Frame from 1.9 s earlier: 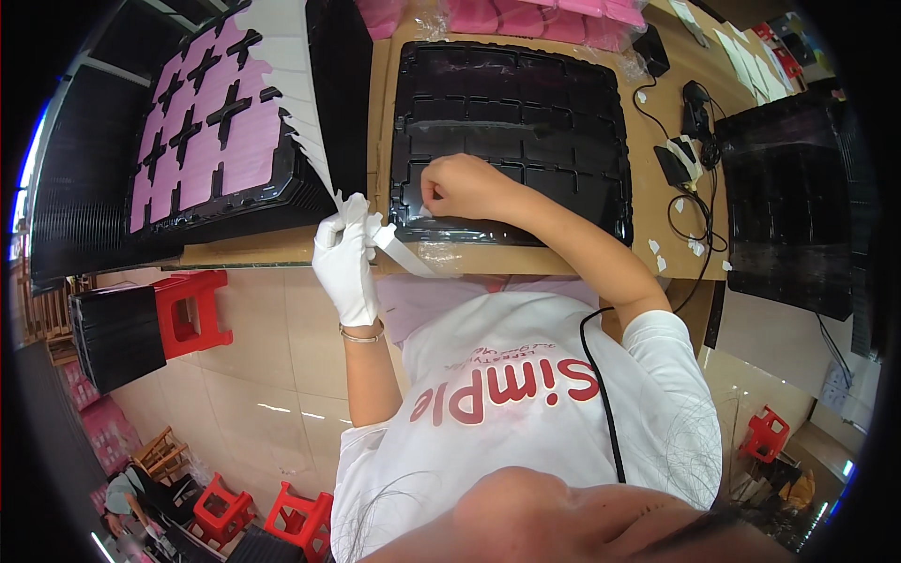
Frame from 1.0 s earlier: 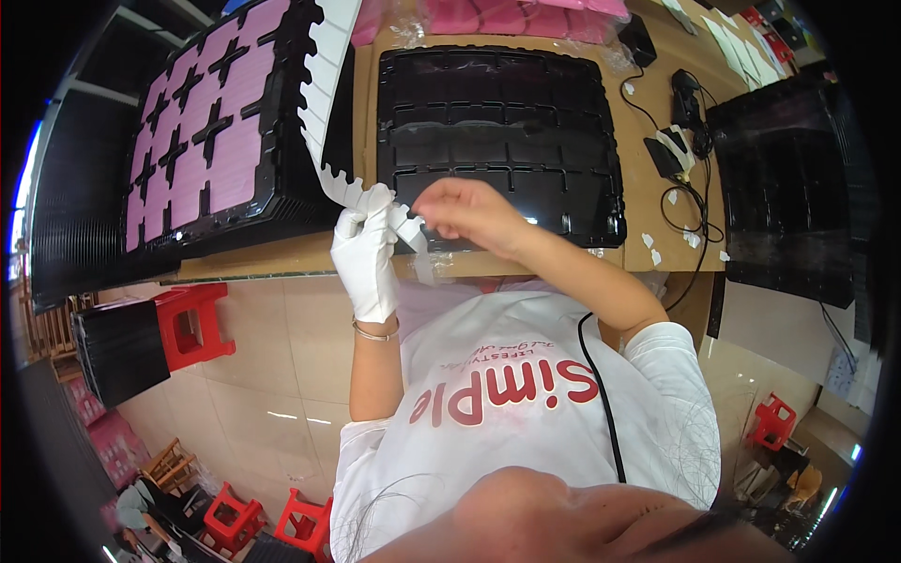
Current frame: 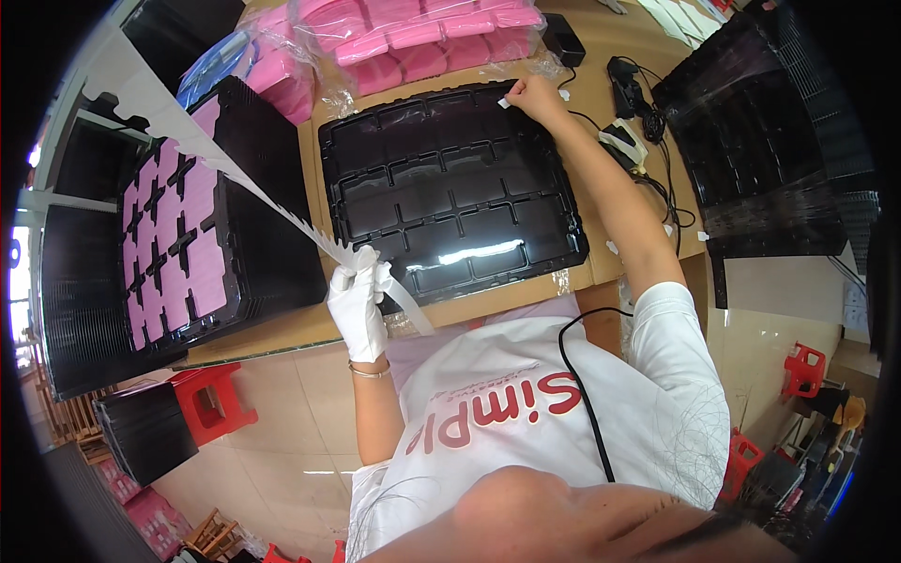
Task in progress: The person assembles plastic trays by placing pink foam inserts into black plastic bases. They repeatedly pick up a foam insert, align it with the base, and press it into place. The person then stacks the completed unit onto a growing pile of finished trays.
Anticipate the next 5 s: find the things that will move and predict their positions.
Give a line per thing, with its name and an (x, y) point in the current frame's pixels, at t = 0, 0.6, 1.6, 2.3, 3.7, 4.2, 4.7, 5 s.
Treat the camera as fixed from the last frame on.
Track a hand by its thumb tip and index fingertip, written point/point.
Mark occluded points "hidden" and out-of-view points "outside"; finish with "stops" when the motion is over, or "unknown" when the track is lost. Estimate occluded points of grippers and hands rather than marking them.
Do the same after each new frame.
long white adhesive tab strip: (239, 175) (326, 171) (300, 202) (334, 166) (293, 174) (278, 98) (294, 128) (294, 128)
small white adhesive tab: hidden (433, 249) (548, 237) (546, 230) hidden hidden hidden hidden
left hand: (365, 256)/(368, 252) (413, 238)/(413, 241) (440, 262)/(439, 260) (445, 248)/(439, 255) (446, 328)/(446, 316) (442, 341)/(427, 330) (347, 270)/(369, 299) (320, 145)/(344, 131)
right hand: (505, 99)/(513, 99) (449, 248)/(445, 240) (553, 234)/(561, 230) (551, 225)/(557, 220) (716, 282)/(728, 277) outside outside outside

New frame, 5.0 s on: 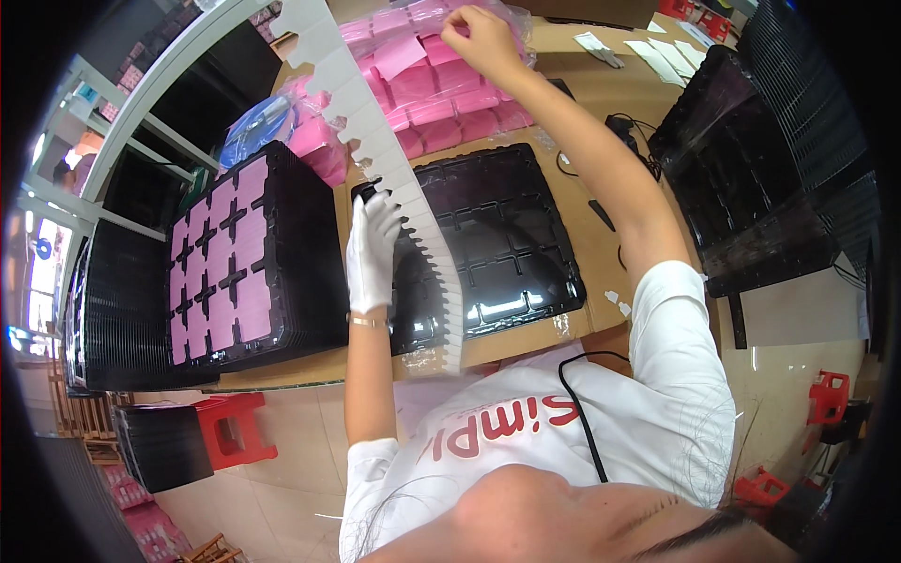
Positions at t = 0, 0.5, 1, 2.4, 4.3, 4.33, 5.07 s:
black plastic tray: (467, 246) (467, 246) (467, 246) (461, 248) (221, 260) stops
pink foam insert: (408, 53) (439, 135) (459, 228) (460, 244) (217, 258) stops
clear plastic wrap: (562, 327) (562, 327) (562, 327) (562, 327) (562, 327) (562, 327) (498, 246)
left hand: (353, 211)/(372, 199) (346, 186)/(355, 177) (401, 294)/(395, 315) (396, 330)/(382, 313) (310, 296)/(299, 269) (321, 296)/(309, 270) (440, 264)/(437, 219)
right hand: (442, 36)/(447, 32) (522, 143)/(519, 135) (539, 252)/(543, 231) (565, 294)/(562, 272) (545, 249)/(559, 225) (540, 249)/(554, 224) (487, 270)/(481, 265)

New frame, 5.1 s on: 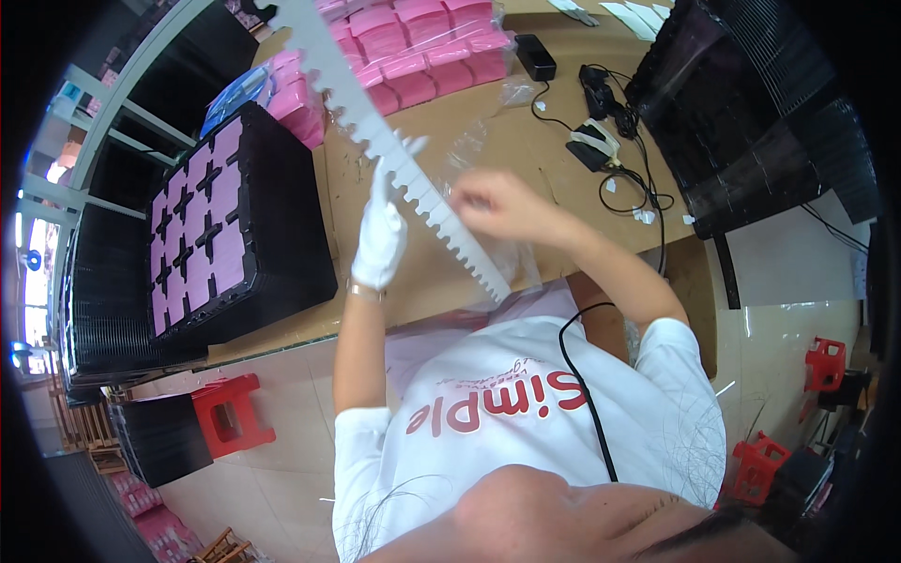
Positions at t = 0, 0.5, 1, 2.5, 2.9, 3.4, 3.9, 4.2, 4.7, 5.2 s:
clear plastic wrap: (472, 176) (535, 172) (480, 168) (658, 325) (670, 316) stops
stack of black plastic trays: hidden hidden hidden hidden hidden (822, 124) (820, 121) (817, 121) (814, 91) (838, 141)
left hand: (413, 195)/(410, 157) (487, 164)/(529, 171) (450, 116)/(460, 115) (481, 293)/(490, 288) (545, 160)/(542, 142) (749, 59)/(742, 57) (779, 67)/(767, 56) (776, 40)/(767, 41) unknown
right hand: (463, 203)/(457, 201) outside (490, 132)/(501, 99) (659, 342)/(667, 348) (756, 286)/(753, 291) unknown

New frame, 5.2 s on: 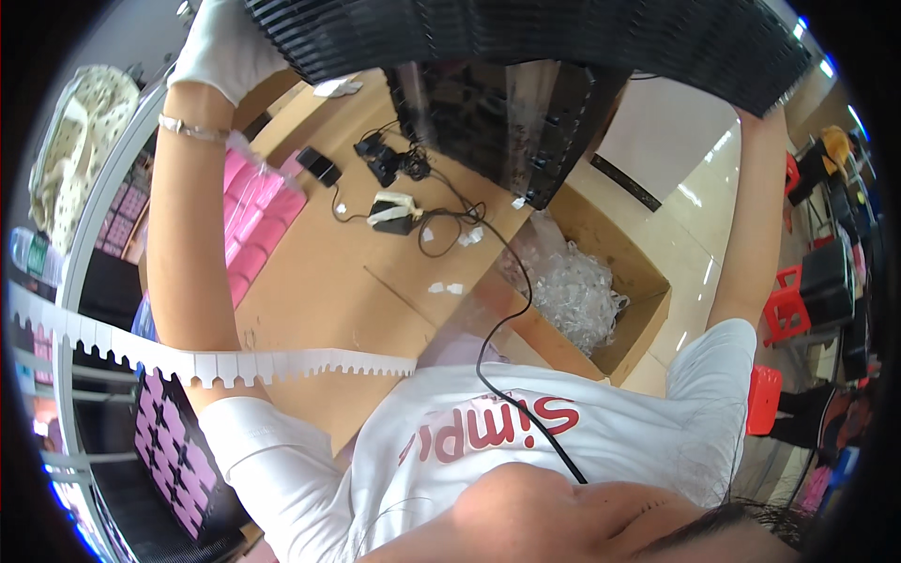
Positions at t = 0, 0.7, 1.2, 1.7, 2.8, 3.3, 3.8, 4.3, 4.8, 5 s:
long white adhesive tab strip: (225, 366) (225, 366) (225, 366) (225, 366) (198, 438) (185, 438) (178, 415) (166, 434) (218, 405) (209, 414)
stack of black plastic trays: (521, 28) (319, 263) (315, 327) (311, 309) (296, 321) stops
small white adhesive tab: hidden hidden hidden hidden hidden (314, 430) (229, 307) hidden hidden hidden
left hand: outside (238, 393)/(239, 389) (279, 438)/(278, 434) (240, 408)/(246, 391) (252, 418)/(255, 408) (230, 440)/(230, 432) (242, 441)/(245, 433) (225, 448)/(237, 431) (268, 428)/(267, 421) (272, 435)/(268, 434)
right hand: (740, 27)/(703, 9) (452, 135)/(436, 142) (371, 241)/(356, 253) (380, 228)/(372, 235) (308, 416)/(301, 404) (325, 425)/(318, 424) (222, 303)/(225, 301) (328, 439)/(312, 420) (312, 422)/(305, 415) (301, 400)/(287, 403)

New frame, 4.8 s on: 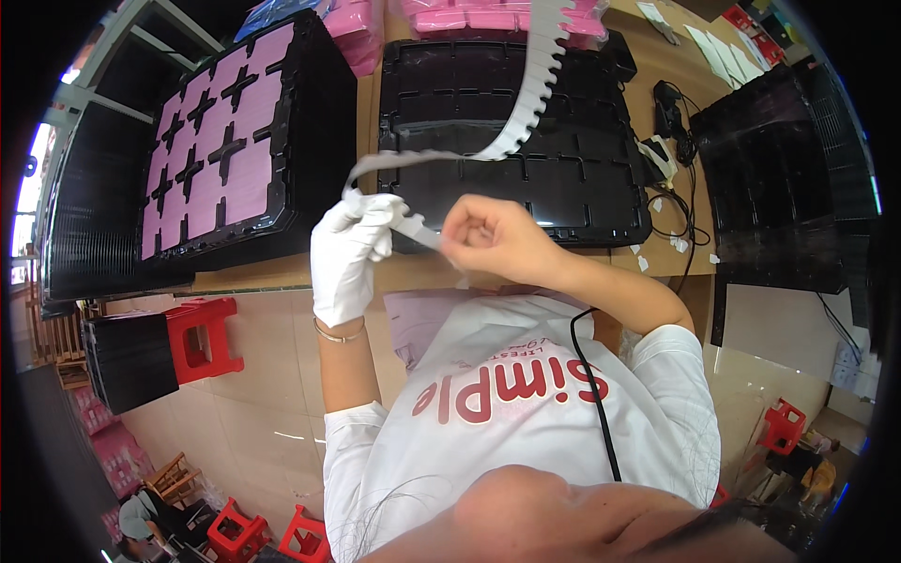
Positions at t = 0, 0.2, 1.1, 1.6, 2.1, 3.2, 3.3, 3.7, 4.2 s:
long white adhesive tab strip: (472, 155) (421, 153) (403, 120) (397, 136) (412, 131) (404, 38) (401, 42) (401, 41) (411, 41)
left hand: (387, 216)/(390, 206) (371, 223)/(369, 219) (404, 162)/(403, 162) (358, 177)/(363, 176) (365, 185)/(365, 184) (388, 29)/(394, 20) (371, 41)/(377, 30) (376, 49)/(383, 42) (389, 48)/(397, 49)
right hand: (452, 255)/(451, 240) (457, 220)/(444, 211) (443, 186)/(450, 186) (437, 181)/(435, 174) (431, 41)/(432, 43) (424, 82)/(418, 74) (436, 71)/(423, 57) (444, 68)/(423, 64) (452, 71)/(424, 68)

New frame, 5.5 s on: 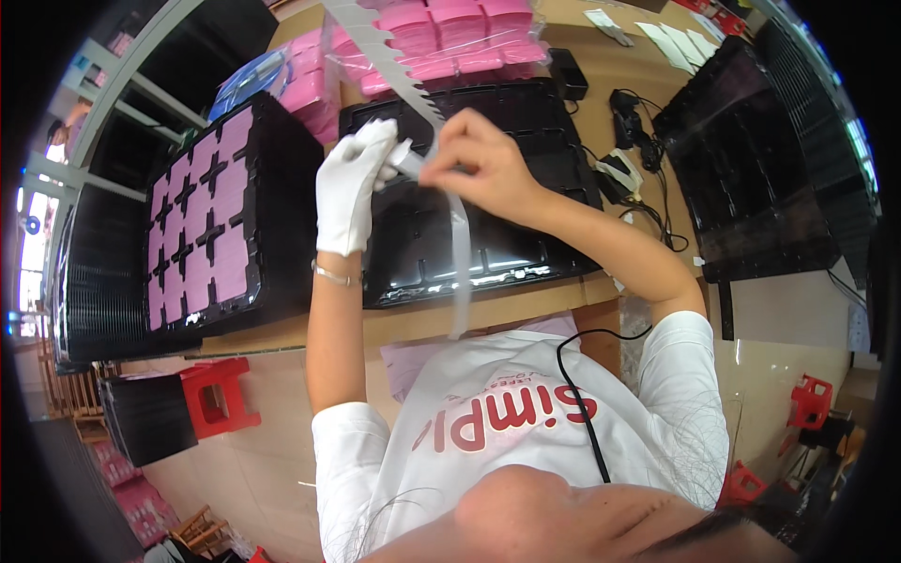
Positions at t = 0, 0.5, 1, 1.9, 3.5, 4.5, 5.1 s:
long white adhesive tab strip: (422, 110) (389, 146) (420, 147) (434, 159) (324, 158) (306, 144) (306, 144)
pink foam insert: hidden hidden hidden hidden (447, 21) (410, 9) (454, 78)
small white adhesive tab: (417, 169) (531, 100) (528, 104) hidden hidden hidden hidden
left hand: (386, 135)/(386, 143) (419, 218)/(414, 227) (424, 223)/(420, 230) (472, 232)/(469, 223) (457, 346)/(449, 340) (319, 219)/(345, 202) (326, 89)/(377, 90)
right hand: (433, 177)/(432, 168) (531, 99)/(536, 93) (531, 98)/(537, 99) (518, 279)/(523, 274) (646, 186)/(650, 172) outside (543, 82)/(532, 77)

